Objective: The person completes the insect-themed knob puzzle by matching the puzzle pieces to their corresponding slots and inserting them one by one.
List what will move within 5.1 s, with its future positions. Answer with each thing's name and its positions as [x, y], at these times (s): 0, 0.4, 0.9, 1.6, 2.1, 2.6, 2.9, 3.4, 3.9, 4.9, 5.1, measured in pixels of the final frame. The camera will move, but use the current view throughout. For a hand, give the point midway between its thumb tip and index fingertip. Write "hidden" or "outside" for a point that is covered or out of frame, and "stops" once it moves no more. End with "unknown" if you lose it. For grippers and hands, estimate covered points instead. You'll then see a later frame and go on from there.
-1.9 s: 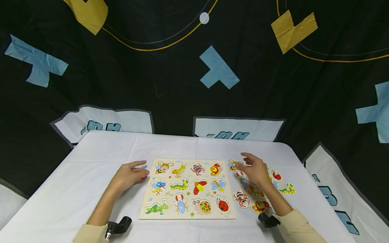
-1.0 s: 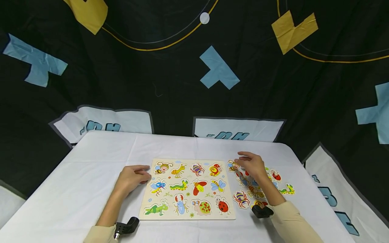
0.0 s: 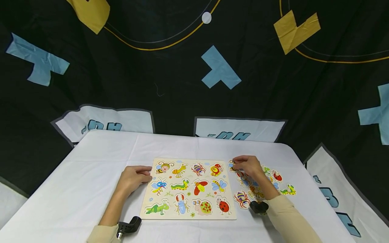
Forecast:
bee puzzle piece: [235, 166] [235, 166] [235, 166] [235, 166] [235, 166] [235, 166] [233, 164] [229, 164] [222, 163] [203, 161] [199, 161]
right hand: [228, 162] [228, 165] [229, 164] [228, 165] [229, 164] [229, 164] [228, 163] [223, 162] [218, 160] [199, 159] [195, 158]

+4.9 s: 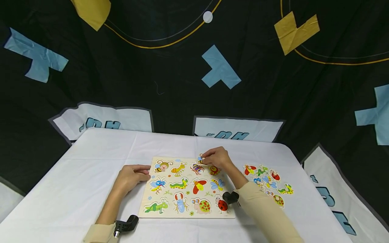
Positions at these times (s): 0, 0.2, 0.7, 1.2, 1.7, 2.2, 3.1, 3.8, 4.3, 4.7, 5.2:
bee puzzle piece: [202, 160] [199, 160] [189, 160] [180, 159] [170, 160] [163, 163] [160, 165] stops
right hand: [198, 158] [194, 158] [184, 158] [174, 157] [165, 158] [159, 162] [156, 164] stops

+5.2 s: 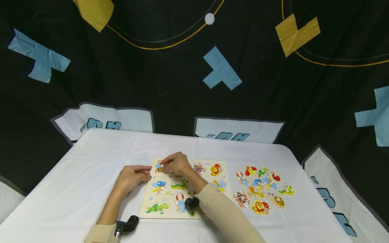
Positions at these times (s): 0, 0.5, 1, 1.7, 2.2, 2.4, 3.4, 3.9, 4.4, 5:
right hand: [157, 166] [158, 165] [162, 163] [178, 160] [188, 161] [192, 161] [221, 163] [233, 166] [239, 171] [246, 181]

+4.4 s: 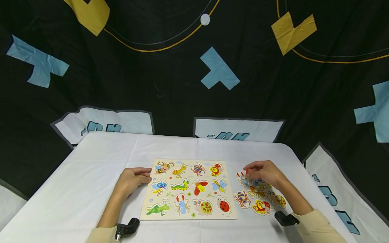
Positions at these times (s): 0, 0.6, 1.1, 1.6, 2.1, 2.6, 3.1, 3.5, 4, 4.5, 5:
right hand: [239, 171] [246, 180] [248, 185] [249, 188] stops

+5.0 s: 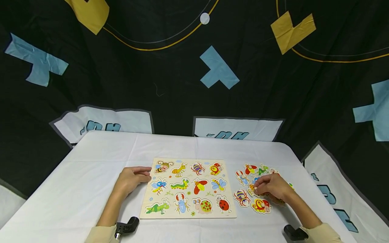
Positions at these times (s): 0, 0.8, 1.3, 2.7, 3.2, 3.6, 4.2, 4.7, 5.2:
yellow-orange ant puzzle piece: [255, 190] [253, 185] [248, 180] [233, 173] [226, 168] [220, 166] [212, 165] [202, 165] [192, 164]
right hand: [249, 188] [247, 183] [243, 178] [227, 170] [221, 166] [215, 164] [206, 163] [197, 162] [188, 162]

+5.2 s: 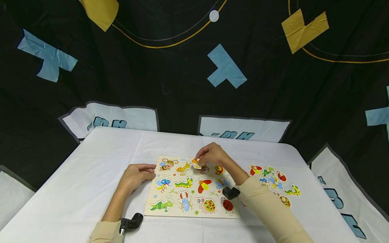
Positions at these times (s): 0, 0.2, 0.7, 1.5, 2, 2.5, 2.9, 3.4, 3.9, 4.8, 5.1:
yellow-orange ant puzzle piece: [197, 163] [194, 164] [189, 164] [182, 167] stops
right hand: [193, 161] [189, 161] [185, 162] [178, 164] stops

